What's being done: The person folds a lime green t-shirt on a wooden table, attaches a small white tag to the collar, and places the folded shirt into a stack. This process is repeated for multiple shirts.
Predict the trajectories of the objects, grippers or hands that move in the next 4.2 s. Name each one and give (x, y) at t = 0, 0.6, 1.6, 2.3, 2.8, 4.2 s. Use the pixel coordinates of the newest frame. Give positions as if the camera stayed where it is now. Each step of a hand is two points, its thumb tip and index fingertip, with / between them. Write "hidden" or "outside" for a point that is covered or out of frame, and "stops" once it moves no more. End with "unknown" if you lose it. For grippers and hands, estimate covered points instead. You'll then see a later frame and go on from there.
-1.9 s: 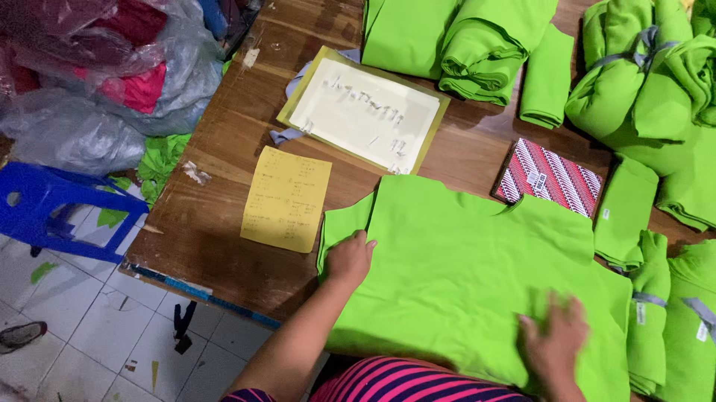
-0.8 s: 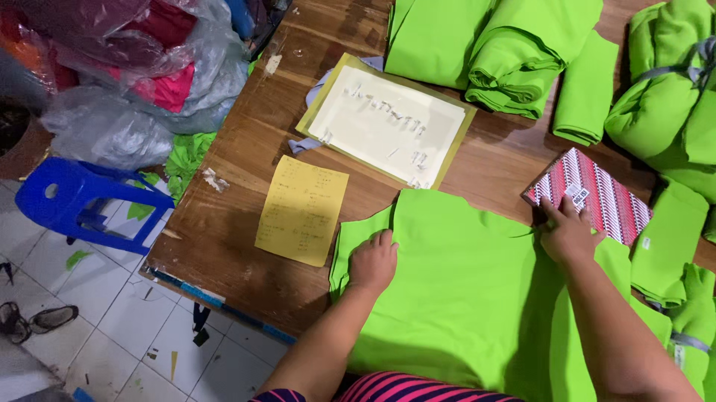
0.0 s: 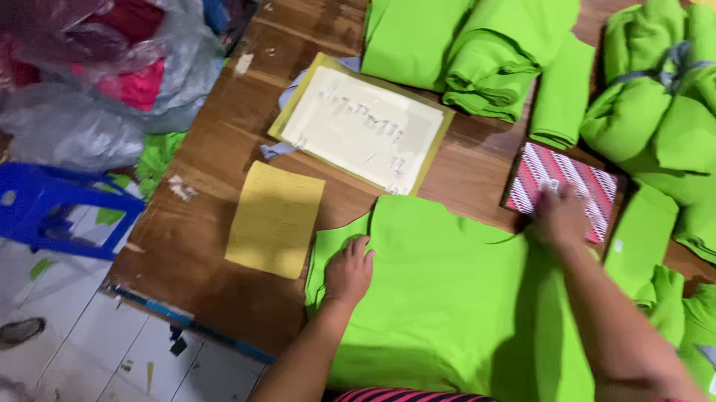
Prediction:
red and white striped notebook: (562, 192) (575, 200) stops
lime green t-shirt panel: (453, 301) (462, 304) (461, 308) (444, 299) (431, 295) (448, 300)
stack of lime green t-shirt panels: (447, 307) (447, 307) (461, 314) (445, 304) (432, 300) (448, 305)
left hand: (372, 257)/(367, 245) (398, 234)/(375, 227) (387, 236)/(374, 222) (381, 240)/(379, 225) (384, 240)/(386, 231) (347, 192)/(347, 177)
right hand: (536, 222)/(545, 193) (436, 250)/(441, 226) (438, 227)/(437, 218) (353, 187)/(353, 180) (320, 153)/(318, 144) (415, 180)/(438, 167)

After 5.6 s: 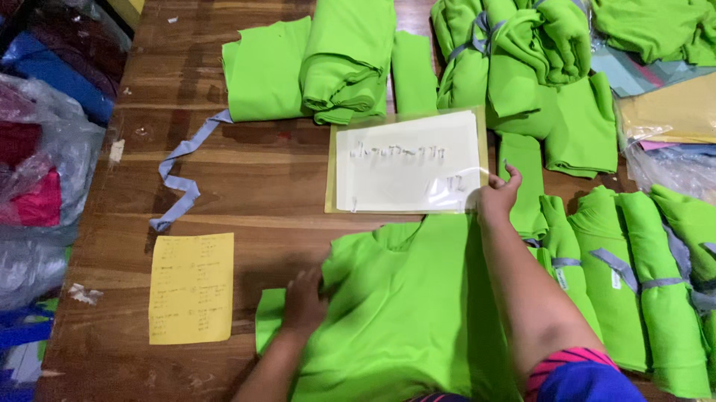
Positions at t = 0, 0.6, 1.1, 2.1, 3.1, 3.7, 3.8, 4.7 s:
stack of lime green t-shirt panels: (403, 318) (411, 323) stops
small white sticker tag: hidden (525, 238) (447, 262) (366, 271) (362, 271) (362, 271) (362, 271) hidden
small white sticker tag: (355, 203) (355, 203) (355, 203) (355, 203) (354, 207) (385, 219) (405, 230) (388, 245)
left hand: (321, 300)/(325, 282) (335, 264)/(324, 260) (318, 253)/(315, 259) (368, 311)/(366, 281) (365, 307)/(360, 278) (339, 250)/(313, 227) (329, 245)/(313, 231) (353, 285)/(359, 273)
right hand: (484, 203)/(505, 174) (495, 268)/(525, 247) (458, 281)/(456, 271) (383, 280)/(379, 274) (354, 211)/(354, 210) (391, 233)/(391, 219) (410, 250)/(413, 233) (373, 272)/(394, 253)

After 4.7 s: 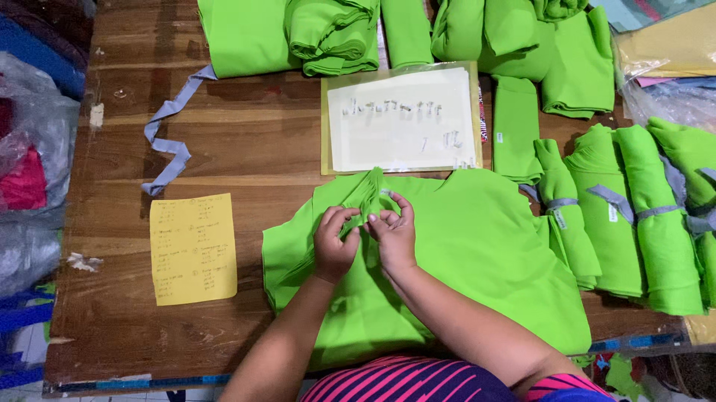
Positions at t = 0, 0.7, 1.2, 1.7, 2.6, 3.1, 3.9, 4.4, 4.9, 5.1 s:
lime green t-shirt panel: (420, 266) (420, 264) (417, 266) (396, 347) (393, 352) (393, 349) hidden hidden (410, 288) (421, 359)
small white sticker tag: (386, 192) (391, 195) (396, 161) (408, 266) (382, 290) (371, 295) (376, 275) (378, 274) hidden hidden
left hand: (354, 231)/(359, 218) (328, 205)/(326, 203) (351, 232)/(363, 213) (361, 354)/(390, 335) (369, 362)/(379, 328) (370, 363)/(376, 322) (313, 260)/(317, 268) (365, 279)/(352, 284) (350, 302)/(344, 322) (370, 379)/(339, 347)
right hand: (372, 221)/(393, 201) (380, 219)/(398, 203) (381, 227)/(399, 170) (425, 310)/(417, 273) (402, 312)/(385, 294) (393, 330)/(376, 298) (385, 311)/(374, 289) (442, 257)/(428, 228) (491, 298)/(484, 293) (485, 395)/(470, 376)

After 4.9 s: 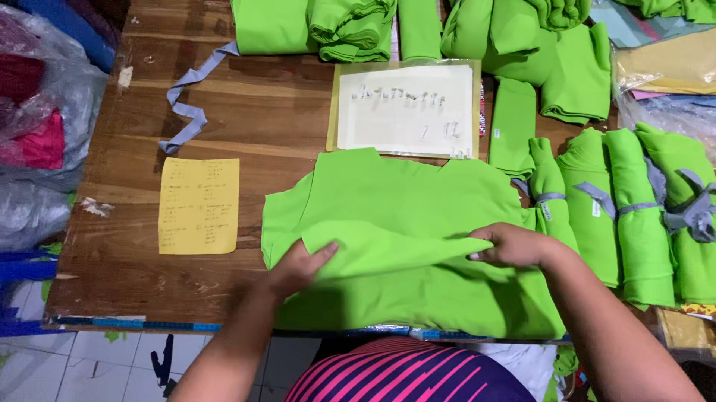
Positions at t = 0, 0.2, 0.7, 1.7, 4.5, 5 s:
lime green t-shirt panel: (397, 251) (400, 322) (405, 345) (340, 319) (247, 92) (418, 236)
left hand: (339, 250)/(332, 268) (350, 328)/(325, 300) (355, 352)/(360, 327) (375, 395)/(356, 382) unknown
right hand: (471, 265)/(465, 262) (457, 357)/(445, 341) (458, 351)/(447, 339) (356, 280)/(349, 263) (438, 190)/(418, 170) (632, 290)/(552, 250)

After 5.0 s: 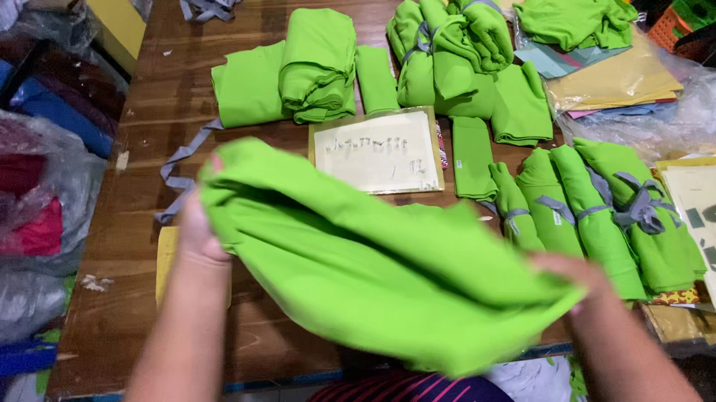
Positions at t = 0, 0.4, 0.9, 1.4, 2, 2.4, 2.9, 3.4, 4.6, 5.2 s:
lime green t-shirt panel: (386, 262) (370, 300) (353, 268) (359, 283) (397, 126) (390, 260) (384, 248) (380, 231) (272, 163) (325, 270)
small white sticker tag: hidden hidden (279, 240) (302, 240) (329, 240) (345, 240) (346, 232) hidden hidden hidden
left hand: (220, 164)/(253, 163) (314, 308)/(304, 299) (292, 308)/(306, 294) (242, 288)/(252, 274) (90, 184)/(91, 164) (252, 345)/(256, 333) (427, 319)/(422, 271) (351, 203)/(350, 170) (183, 116)/(157, 77) (275, 353)/(284, 337)
right hand: (575, 282)/(510, 260) (430, 343)/(438, 335) (408, 243)/(408, 226) (435, 192)/(426, 187) (605, 42)/outside (533, 282)/(524, 265) (562, 258)/(535, 237) (443, 295)/(400, 279) (324, 178)/(319, 165) (377, 304)/(377, 297)

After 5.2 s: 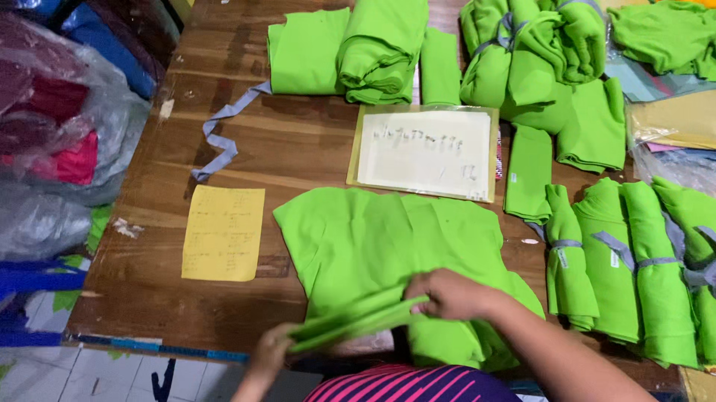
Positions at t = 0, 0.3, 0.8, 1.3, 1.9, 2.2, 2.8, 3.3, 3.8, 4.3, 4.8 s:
lime green t-shirt panel: (358, 268) (330, 245) (329, 245) (328, 244) (287, 142) (291, 160) (288, 148) stops
stack of lime green t-shirt panels: (464, 274) (464, 274) (464, 274) (464, 274) (464, 274) (464, 274) (464, 274) (464, 274) (470, 282) (433, 295) (405, 299)
small white sticker tag: hidden hidden hidden (328, 187) (295, 85) (318, 123) stops
left hand: (292, 339)/(303, 323) (281, 239)/(276, 240) (322, 264)/(301, 259) (266, 190)/(249, 180) (312, 306)/(307, 284) (304, 309)/(289, 281) (283, 294)/(253, 273) (347, 304)/(343, 280) (410, 331)/(377, 279) (317, 301)/(314, 279) (302, 313)/(297, 295)
right hand: (412, 318)/(412, 310) (369, 221)/(364, 211) (366, 293)/(344, 260) (347, 214)/(341, 196) (303, 135)/(302, 114) (332, 181)/(330, 153) (297, 199)/(302, 165) (462, 237)/(466, 220) (488, 344)/(502, 328) (342, 345)/(331, 317) (477, 307)/(497, 295)

